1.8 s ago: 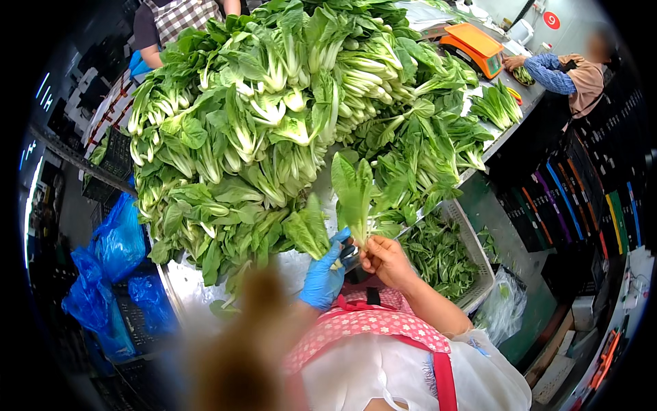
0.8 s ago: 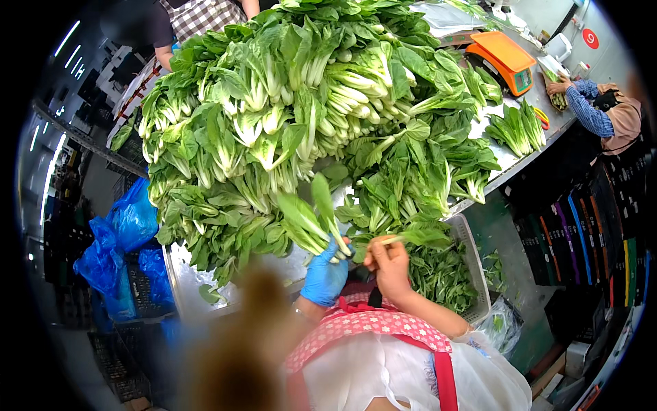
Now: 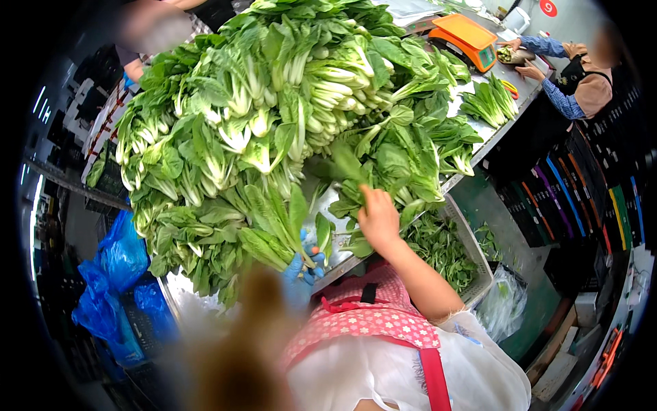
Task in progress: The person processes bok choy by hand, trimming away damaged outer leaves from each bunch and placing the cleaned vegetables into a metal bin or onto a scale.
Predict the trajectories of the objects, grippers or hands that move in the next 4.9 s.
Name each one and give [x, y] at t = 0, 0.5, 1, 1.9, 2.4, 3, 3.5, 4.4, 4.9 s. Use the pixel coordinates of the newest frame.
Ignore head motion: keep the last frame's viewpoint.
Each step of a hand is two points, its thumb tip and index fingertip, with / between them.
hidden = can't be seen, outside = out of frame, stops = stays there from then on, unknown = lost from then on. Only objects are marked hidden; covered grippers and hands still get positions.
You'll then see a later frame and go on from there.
bunch of small bok choy: [274, 230] [258, 250] [254, 249] [270, 223] [277, 227] [274, 239] [257, 253] [262, 230] [261, 234]
round-leaved bok choy: hidden [371, 189] [333, 208] [329, 192] [312, 210] [321, 207] [326, 196] [291, 215] [300, 212]
left hand: [298, 254]/[299, 236] [297, 268]/[287, 255] [295, 268]/[287, 253] [320, 238]/[313, 236] [325, 240]/[318, 242] [320, 246]/[311, 247] [309, 257]/[301, 261] [310, 241]/[301, 242] [313, 240]/[301, 246]
right hand: [365, 212]/[367, 185] [372, 212]/[386, 206] [354, 224]/[359, 208] [352, 214]/[351, 205] [341, 241]/[344, 233] [340, 241]/[343, 238] [341, 231]/[344, 225] [322, 248]/[319, 233] [324, 251]/[323, 244]

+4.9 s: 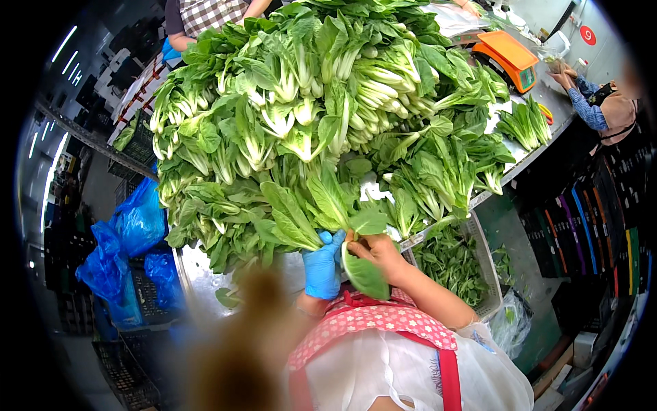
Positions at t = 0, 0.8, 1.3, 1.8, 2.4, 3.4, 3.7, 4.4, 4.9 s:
bunch of small bok choy: [289, 220] [320, 213] [324, 203] [332, 211] [296, 234] [300, 229] [304, 227] [326, 219] [315, 226]
round-leaved bok choy: [332, 204] [363, 206] [365, 192] [388, 210] [363, 214] hidden hidden hidden hidden
small leafy bok choy: hidden hidden hidden hidden [404, 213] [388, 187] [399, 188] [366, 210] [366, 219]
left hand: [340, 233]/[327, 238] [366, 236]/[361, 231] [366, 223]/[359, 218] [377, 241]/[363, 237] [343, 253]/[337, 242] [324, 264]/[322, 240] [332, 262]/[329, 235] [363, 243]/[360, 227] [350, 251]/[349, 234]
right hand: [350, 246]/[350, 240] [374, 253]/[370, 251] [411, 267]/[410, 263] [424, 252]/[423, 245] [365, 247]/[367, 242] [409, 205]/[406, 204] [405, 212]/[398, 206] [373, 243]/[380, 236] [369, 238]/[361, 236]

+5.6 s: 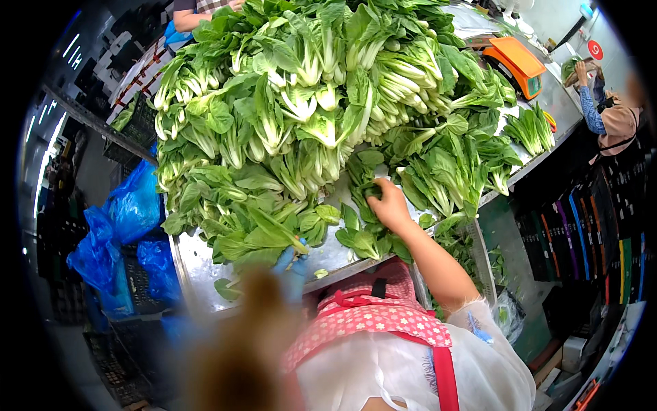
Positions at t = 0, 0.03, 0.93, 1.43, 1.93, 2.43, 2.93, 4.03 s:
bunch of small bok choy: [262, 234] [262, 236] [305, 223] [320, 222] [249, 240] [265, 237] [300, 230] [294, 230]
small bok choy sprig: [365, 185] [365, 187] [341, 209] [351, 215] hidden hidden hidden hidden
handful of loose leaves: [368, 240] [368, 240] [368, 240] [368, 240] [368, 240] [359, 225] [445, 218] hidden
left hand: [290, 251]/[287, 238] [289, 252]/[286, 239] [340, 242]/[332, 226] [344, 245]/[334, 226] [277, 252]/[269, 242] [291, 254]/[285, 244] [329, 246]/[323, 234] [323, 261]/[317, 241]
right hand: [366, 197]/[374, 179] [370, 195]/[378, 178] [356, 239]/[354, 232] [358, 252]/[357, 245] [384, 229]/[396, 196] [361, 239]/[359, 225] [460, 233]/[459, 224] [392, 186]/[387, 176]

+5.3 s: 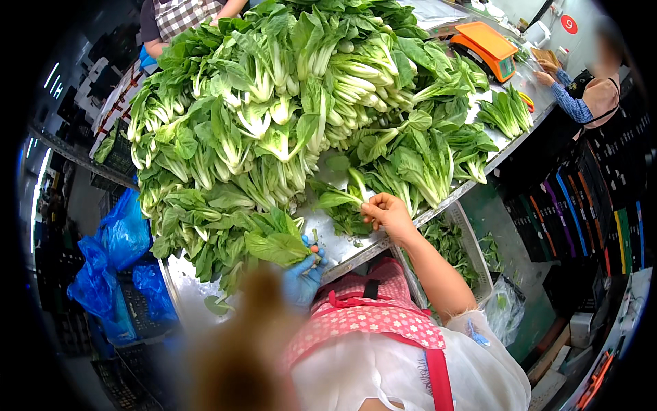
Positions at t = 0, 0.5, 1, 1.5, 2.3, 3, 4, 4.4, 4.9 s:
bunch of small bok choy: [276, 239] [283, 238] [311, 228] [318, 217] [478, 199] [501, 183] [515, 107] [507, 106] [504, 107]
bok choy with splayed leaves: [342, 197] [367, 205] [349, 223] [331, 213] hidden hidden hidden hidden hidden
left hand: [311, 259]/[304, 239] [320, 253]/[313, 235] [342, 255]/[334, 234] [339, 245]/[340, 231] [456, 225]/[478, 188] [493, 183]/[480, 165] [486, 214]/[488, 202] [451, 202]/[446, 198] [454, 206]/[453, 201]
right hand: [364, 206]/[367, 202] [363, 232]/[366, 224] [357, 256]/[359, 244] [420, 245]/[417, 242] [463, 215]/[466, 199] [502, 190]/[502, 181] [515, 116]/[532, 103] [501, 115]/[517, 105] [503, 116]/[524, 97]

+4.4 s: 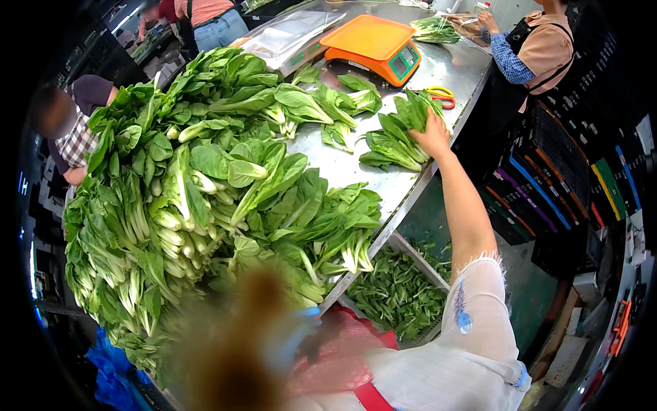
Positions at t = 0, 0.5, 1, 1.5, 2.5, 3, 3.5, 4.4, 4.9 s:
bunch of small bok choy: [416, 116] [403, 127] [407, 132] stops
heap of large bok choy: [277, 263] [277, 263] [277, 263] [238, 306] [240, 299] [236, 310] stops
broad-leaved bok choy: hidden hidden hidden hidden hidden [222, 301] [227, 329] [216, 344] [211, 349]
left hand: [307, 328]/[310, 316] [313, 330]/[318, 318] [271, 323]/[263, 312] [259, 323]/[262, 317] [253, 352]/[240, 338] [229, 372]/[225, 364] [247, 356]/[248, 348] [241, 368]/[247, 360] [230, 365]/[231, 351]
right hand: [409, 132]/[429, 108] [406, 140]/[431, 99] [307, 298]/[312, 259] [268, 327]/[270, 290] [266, 337]/[270, 330] [248, 335]/[260, 333] [256, 358]/[257, 351] [275, 365]/[275, 356] [246, 376]/[243, 373]

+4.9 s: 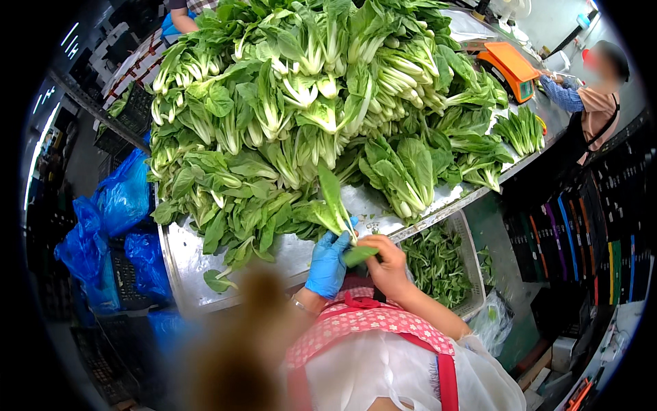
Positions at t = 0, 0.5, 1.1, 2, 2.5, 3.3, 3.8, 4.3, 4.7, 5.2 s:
broad-leaved bok choy: [332, 208] [369, 198] [408, 195] [419, 215] [418, 217] [388, 228] [399, 188] [377, 190] [365, 212] [390, 214]
large pale green bok choy: [417, 173] [417, 173] [417, 173] [417, 173] [417, 173] [417, 173] [417, 173] [418, 160] [429, 151] [424, 192]
left hand: [346, 234]/[349, 221] [390, 231]/[388, 217] [416, 234]/[414, 223] [430, 232]/[430, 222] [427, 239]/[430, 229] [412, 230]/[418, 226] [412, 199]/[415, 191] [399, 206]/[403, 197] [399, 217]/[398, 208] [418, 222]/[417, 214]
right hand: [364, 250]/[364, 244] [457, 252]/[462, 244] [418, 234]/[417, 230] [443, 222]/[437, 221] [433, 242]/[428, 237] [468, 234]/[465, 236] [439, 208]/[445, 199] [435, 182]/[438, 177] [441, 182]/[446, 175] [431, 230]/[436, 210]

